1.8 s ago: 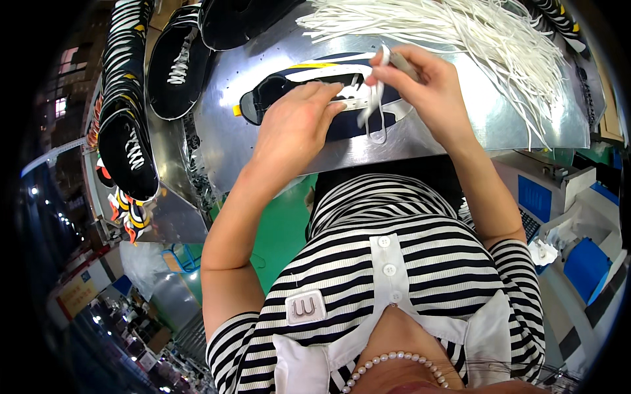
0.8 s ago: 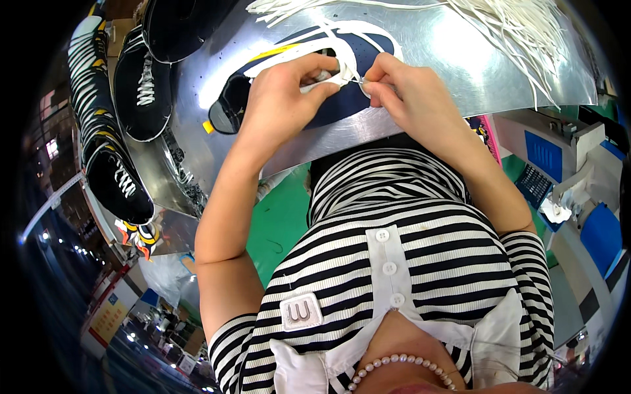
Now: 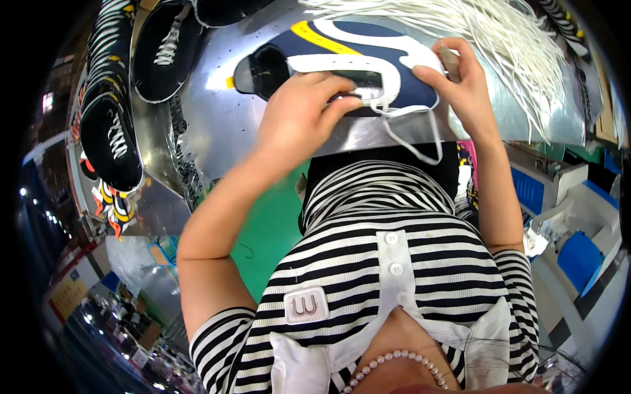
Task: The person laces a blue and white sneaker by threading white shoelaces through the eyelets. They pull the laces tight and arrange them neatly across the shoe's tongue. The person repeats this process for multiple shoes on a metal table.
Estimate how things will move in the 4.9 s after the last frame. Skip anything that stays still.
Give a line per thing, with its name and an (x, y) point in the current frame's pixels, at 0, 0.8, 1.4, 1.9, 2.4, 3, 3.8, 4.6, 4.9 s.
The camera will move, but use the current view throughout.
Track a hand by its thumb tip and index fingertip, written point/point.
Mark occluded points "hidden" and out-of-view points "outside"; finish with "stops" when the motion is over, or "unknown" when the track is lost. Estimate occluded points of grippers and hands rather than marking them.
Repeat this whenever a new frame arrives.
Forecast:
navy and white sneaker upper: (345, 69) (335, 84) (379, 81) (378, 58) (378, 58) (345, 78) (362, 76) (353, 83) (357, 78)
white shoelace: (386, 113) (380, 119) (365, 83) (411, 76) (387, 64) (372, 86) (378, 98) (293, 69) (388, 82)
small lacing hook tool: (450, 63) (438, 71) (464, 70) (481, 64) (427, 52) (388, 76) hidden hidden (417, 58)
left hand: (351, 98)/(346, 88) (372, 95)/(362, 90) (240, 58)/(236, 55) (370, 69)/(368, 55) (335, 57)/(320, 42) (363, 73)/(352, 68) (361, 76)/(363, 86) (88, 216)/(73, 145) (360, 106)/(354, 98)
right hand: (415, 70)/(428, 52) (408, 71)/(422, 58) (441, 64)/(443, 60) (470, 61)/(470, 53) (404, 54)/(398, 46) (373, 78)/(380, 55) (382, 72)/(386, 68) (390, 45)/(395, 36) (418, 52)/(410, 41)

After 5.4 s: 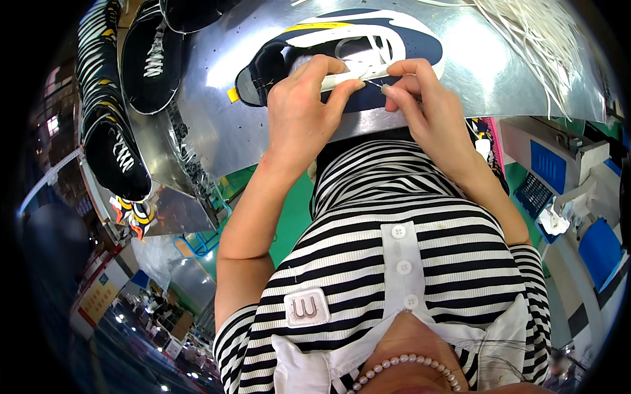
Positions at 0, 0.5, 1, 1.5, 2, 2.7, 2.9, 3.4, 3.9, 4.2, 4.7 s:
navy and white sneaker upper: (340, 61) (335, 67) (334, 73) (308, 84) (315, 82) (316, 58) (316, 53) (334, 41) (338, 52) (342, 53) (344, 48)
white shoelace: (377, 59) (376, 65) (373, 74) (354, 74) (357, 80) (358, 53) (357, 45) (376, 45) (381, 53) (379, 49) (379, 45)
small lacing hook tool: (392, 91) (436, 71) (399, 52) (362, 38) (389, 68) (413, 79) (422, 63) (438, 63) (422, 56) (411, 31) (419, 93)
left hand: (358, 83)/(340, 70) (355, 93)/(345, 89) (358, 112)/(350, 101) (343, 67)/(308, 55) (338, 73)/(313, 59) (307, 54)/(300, 39) (326, 70)/(284, 44) (371, 74)/(351, 62) (355, 80)/(355, 57) (370, 79)/(358, 59) (370, 76)/(350, 64)
right hand: (389, 89)/(396, 77) (405, 81)/(411, 67) (399, 6)/outside (342, 51)/(335, 45) (372, 67)/(373, 60) (397, 80)/(406, 62) (406, 63)/(412, 52) (404, 70)/(405, 62) (395, 63)/(389, 51) (387, 33)/(383, 23) (402, 90)/(409, 84)

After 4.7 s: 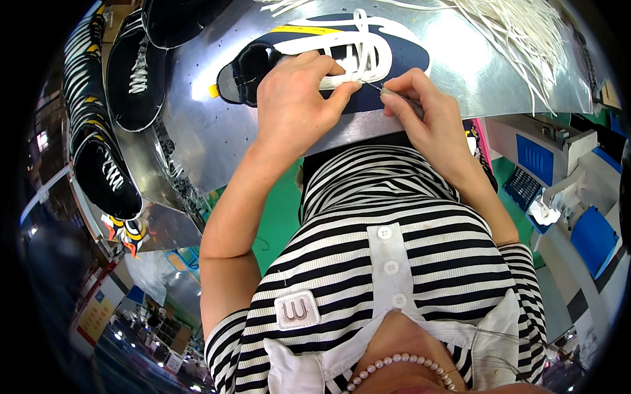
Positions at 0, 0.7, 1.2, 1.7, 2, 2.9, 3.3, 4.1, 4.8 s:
navy and white sneaker upper: (325, 61) (318, 76) (316, 82) (309, 94) (305, 92) (310, 92) (313, 93) (326, 73) (307, 93)
white shoelace: (361, 54) (355, 85) (360, 88) (347, 86) (343, 89) (352, 89) (347, 88) (345, 70) (338, 73)
small lacing hook tool: (402, 100) (469, 67) (373, 36) (360, 42) (379, 52) (368, 71) (414, 54) (373, 132) (370, 85)
left hand: (353, 86)/(332, 74) (338, 106)/(335, 104) (346, 112)/(342, 109) (326, 81)/(289, 55) (305, 61)/(301, 53) (331, 77)/(303, 52) (326, 81)/(300, 50) (324, 51)/(314, 35) (328, 113)/(314, 94)
right hand: (385, 98)/(392, 92) (446, 61)/(443, 38) (344, 53)/(340, 43) (335, 59)/(337, 56) (345, 69)/(356, 75) (359, 73)/(366, 66) (381, 57)/(378, 46) (342, 134)/(333, 126) (337, 92)/(344, 90)

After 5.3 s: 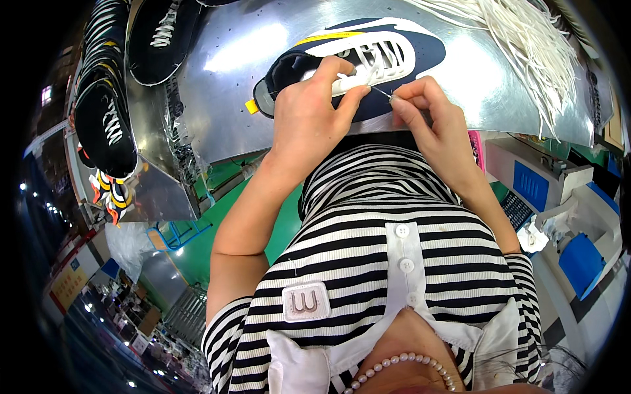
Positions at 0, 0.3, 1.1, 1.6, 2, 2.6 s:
navy and white sneaker upper: (347, 67) (351, 64) (364, 85) (138, 57) (168, 5) (128, 6)
white shoelace: (377, 59) (375, 59) (403, 86) (232, 26) (162, 25) (122, 18)
small lacing hook tool: (396, 98) (412, 84) (445, 55) (408, 15) outside outside
navy and white sneaker upper: hidden hidden hidden outside outside (225, 28)
left hand: (365, 92)/(347, 73) (373, 100)/(372, 84) (316, 144)/(288, 123) (179, 50)/(172, 46) outside (239, 55)/(244, 45)
right hand: (397, 102)/(402, 101) (376, 86)/(385, 87) (426, 50)/(432, 35) (391, 12)/(391, 2) outside outside

